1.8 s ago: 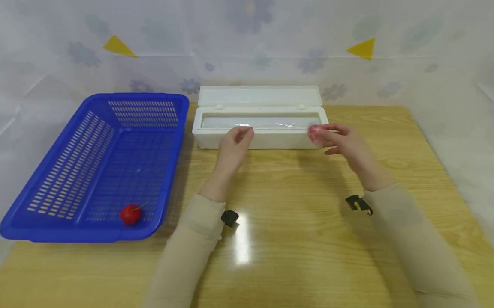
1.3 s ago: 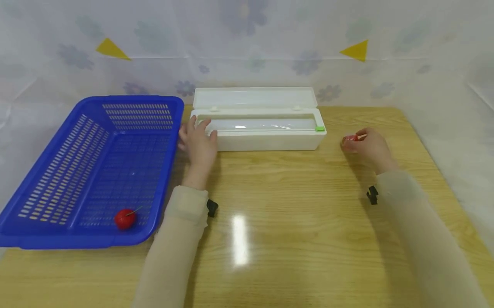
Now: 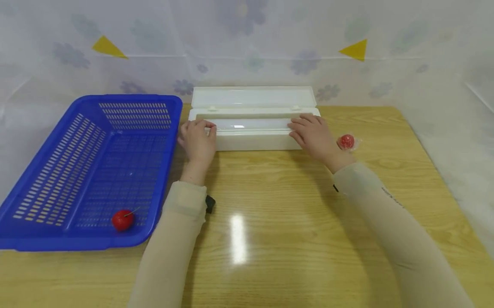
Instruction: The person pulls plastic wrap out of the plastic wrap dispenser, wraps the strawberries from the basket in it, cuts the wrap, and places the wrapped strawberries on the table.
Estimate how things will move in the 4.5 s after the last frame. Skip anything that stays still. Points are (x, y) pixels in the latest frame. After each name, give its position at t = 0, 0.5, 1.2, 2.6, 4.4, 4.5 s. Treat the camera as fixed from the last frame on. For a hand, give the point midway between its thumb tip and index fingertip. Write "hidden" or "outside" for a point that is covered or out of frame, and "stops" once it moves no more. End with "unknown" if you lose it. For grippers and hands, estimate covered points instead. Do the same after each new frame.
clear plastic wrap sheet: (255, 126) (255, 126) (255, 124) (263, 119) stops
right hand: (292, 130) (292, 131) (296, 119) unknown

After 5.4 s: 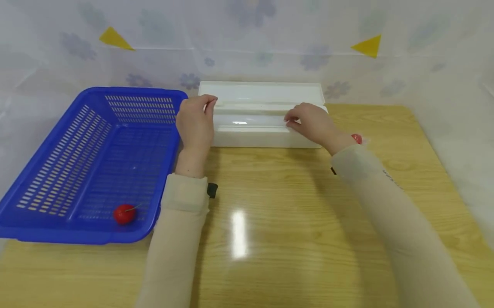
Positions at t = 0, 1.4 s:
clear plastic wrap sheet: (256, 117) (264, 109)
left hand: (217, 98) (207, 95)
right hand: (289, 122) (326, 90)

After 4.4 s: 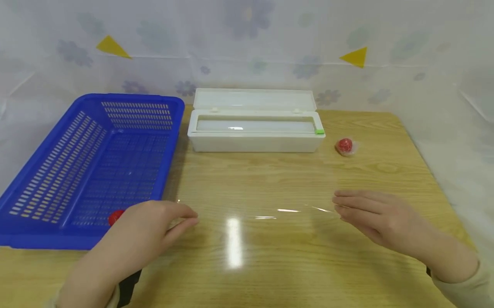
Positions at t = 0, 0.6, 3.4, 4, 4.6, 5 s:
red strawberry with stem: (116, 217) (116, 217) hidden (120, 131) (263, 177) (256, 194)
left hand: (199, 220) (206, 237) unknown
right hand: (346, 214) (323, 237) (309, 236) stops

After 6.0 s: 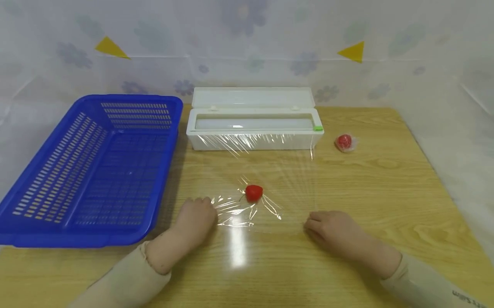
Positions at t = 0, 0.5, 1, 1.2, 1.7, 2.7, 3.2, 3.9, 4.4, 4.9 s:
red strawberry with stem: (254, 193) (254, 193) (254, 193) (254, 193) (254, 193) (254, 193) (254, 193) (249, 177) stops
clear plastic wrap sheet: (256, 181) (257, 181) (257, 174) (257, 172) (256, 169) (258, 166) (258, 167) (256, 164) stops
left hand: (206, 219) (204, 220) (204, 213) (203, 206) (204, 188) (209, 174) (217, 170) (254, 195) (248, 178) (244, 178)
right hand: (310, 231) (311, 224) (314, 208) (313, 200) (310, 186) (308, 174) (298, 167) (263, 185) (260, 181) (259, 178)

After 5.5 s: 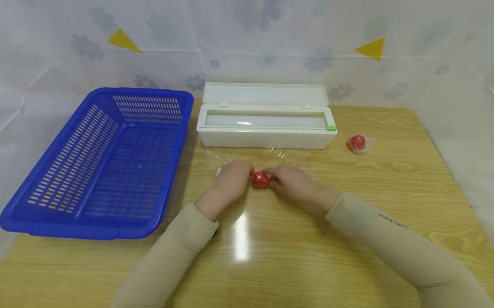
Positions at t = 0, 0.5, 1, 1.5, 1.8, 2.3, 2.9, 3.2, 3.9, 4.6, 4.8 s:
red strawberry with stem: (261, 180) (261, 181) (261, 181) (260, 175) (256, 174) (259, 173) (263, 170) (262, 170) (259, 171) (262, 175) (262, 178)
left hand: (253, 176) (254, 178) (252, 182) (251, 179) (251, 177) (250, 164) (250, 168) (250, 169) (253, 173) (253, 175) (253, 179)

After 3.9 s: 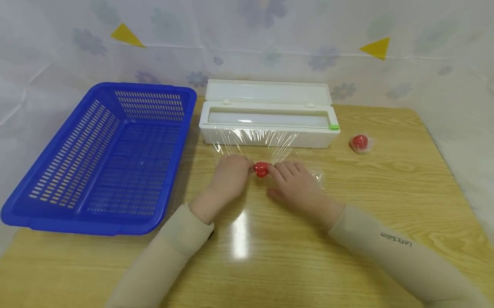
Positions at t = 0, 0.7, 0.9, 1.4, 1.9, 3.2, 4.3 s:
red strawberry with stem: (262, 169) (265, 173) (264, 177) (265, 176) (263, 174) (263, 179) (263, 175)
left hand: (255, 171) (256, 173) (255, 177) (258, 174) (255, 173) (254, 184) (258, 177)
right hand: (270, 176) (278, 177) (278, 180) (280, 178) (273, 191) (279, 181) (268, 175)

